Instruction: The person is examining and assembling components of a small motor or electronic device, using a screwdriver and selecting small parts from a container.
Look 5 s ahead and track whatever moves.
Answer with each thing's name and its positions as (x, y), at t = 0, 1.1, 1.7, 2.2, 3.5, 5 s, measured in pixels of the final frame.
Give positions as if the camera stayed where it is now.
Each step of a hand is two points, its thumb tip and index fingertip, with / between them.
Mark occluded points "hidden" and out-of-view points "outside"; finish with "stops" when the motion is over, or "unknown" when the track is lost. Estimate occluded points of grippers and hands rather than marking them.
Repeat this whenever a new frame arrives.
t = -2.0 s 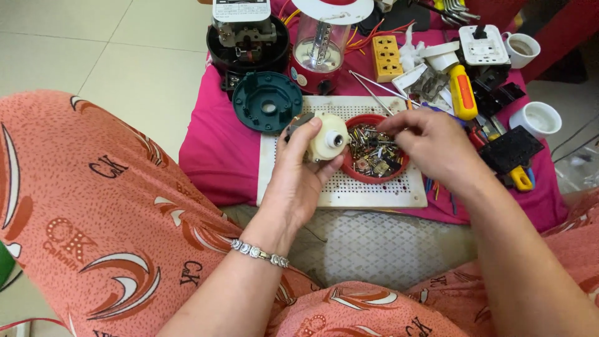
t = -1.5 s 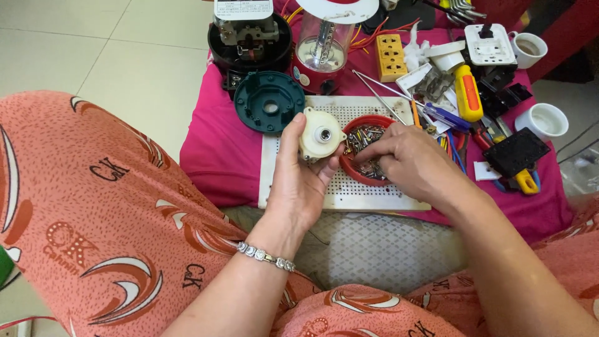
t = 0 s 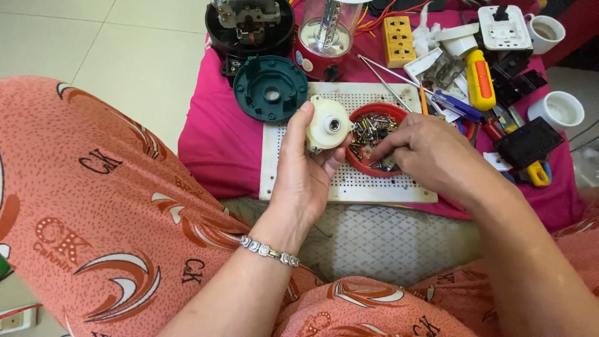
right hand: (401, 156)/(375, 160) (398, 154)/(372, 157) (371, 160)/(366, 153) (377, 146)/(369, 141) (390, 158)/(375, 144) (392, 140)/(380, 141)

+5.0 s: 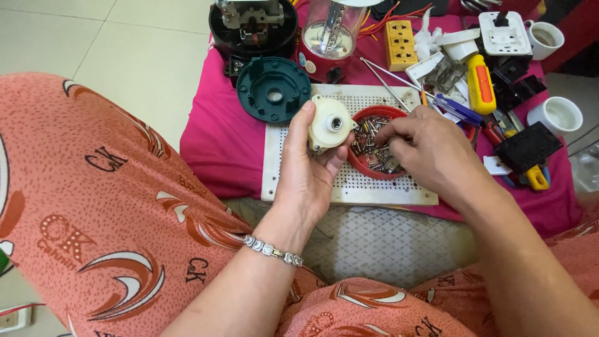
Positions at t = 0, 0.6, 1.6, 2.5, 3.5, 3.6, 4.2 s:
left hand: (307, 108)/(328, 108) (307, 108)/(328, 107) (306, 107)/(329, 108) (310, 99)/(320, 112) (330, 109)/(314, 116) stops
right hand: (394, 143)/(382, 143) (389, 144)/(368, 130) (387, 148)/(364, 138) (352, 146)/(349, 146) (388, 107)/(381, 110) (379, 114)/(376, 118) (371, 123)/(374, 114)

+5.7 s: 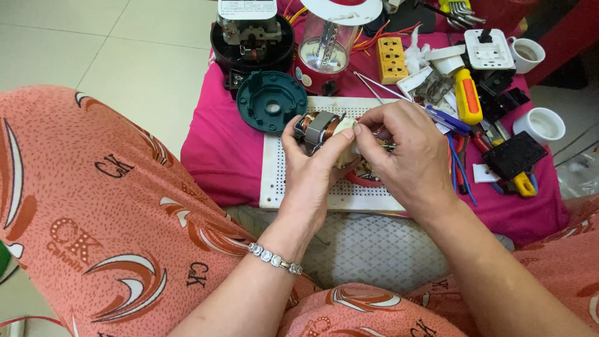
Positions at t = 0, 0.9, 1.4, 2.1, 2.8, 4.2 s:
small electric motor with cream gearbox: (328, 131) (328, 132) (329, 132) (332, 128) (339, 122) (317, 136)
small metal screw: (356, 123) (358, 122) (358, 121) hidden hidden (294, 137)
left hand: (357, 131)/(299, 115) (356, 132)/(303, 117) (354, 132)/(299, 117) (305, 112)/(322, 122) (311, 108)/(325, 118) (287, 120)/(305, 129)
right hand: (358, 124)/(360, 125) (357, 122)/(360, 125) (363, 121)/(366, 124) (388, 108)/(384, 114) (370, 127)/(362, 118) (399, 142)/(367, 143)

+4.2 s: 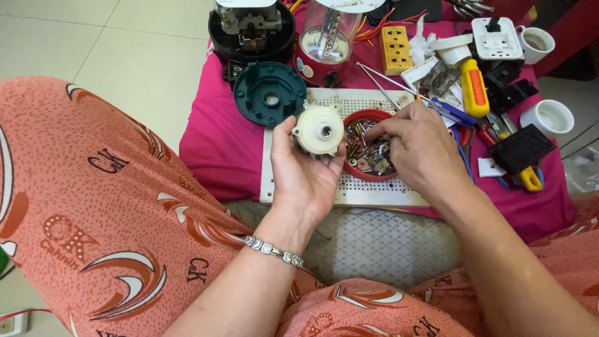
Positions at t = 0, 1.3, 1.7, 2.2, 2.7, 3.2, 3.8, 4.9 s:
right hand: (403, 136)/(370, 137) (384, 142)/(360, 136) (382, 145)/(357, 151) (392, 139)/(364, 140) (385, 143)/(358, 141) (404, 135)/(371, 141) (401, 138)/(369, 146) (381, 146)/(375, 146)

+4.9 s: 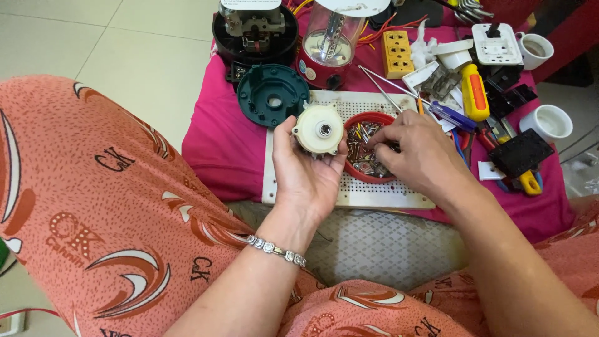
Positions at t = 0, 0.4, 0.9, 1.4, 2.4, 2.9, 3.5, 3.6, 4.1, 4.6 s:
small electric motor with cream gearbox: (318, 130) (318, 130) (318, 130) (318, 132) (320, 133) (322, 131) (331, 134) (331, 134) (328, 128) (325, 127)
small metal screw: (295, 132) (294, 133) (296, 132) (296, 132) (297, 133) (301, 132) (320, 142) (320, 142) (331, 144) (333, 146)
left hand: (289, 111)/(309, 122) (288, 112)/(310, 124) (290, 112)/(310, 123) (290, 111)/(311, 124) (290, 113)/(311, 125) (296, 112)/(312, 124) (314, 116)/(308, 117) (315, 118)/(302, 115) (326, 120)/(289, 102) (328, 123)/(285, 101)
right hand: (381, 148)/(375, 147) (372, 147)/(366, 146) (374, 151)/(371, 149) (379, 148)/(373, 147) (364, 148)/(370, 149) (367, 137)/(370, 135) (361, 122)/(359, 120) (362, 121)/(362, 120) (369, 120)/(365, 123) (373, 119)/(361, 127)

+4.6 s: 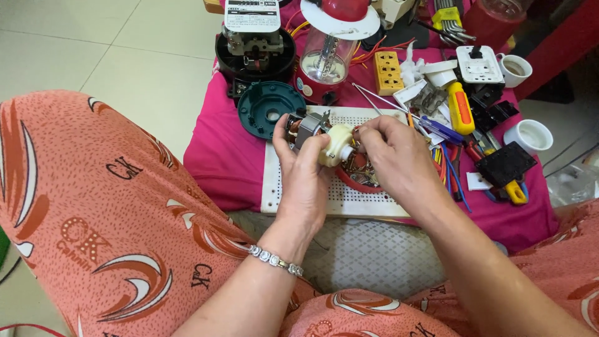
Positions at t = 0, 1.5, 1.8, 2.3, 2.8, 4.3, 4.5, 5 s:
right hand: (368, 132)/(356, 139) (371, 142)/(363, 146) (368, 141)/(359, 146) (361, 140)/(355, 146) stops

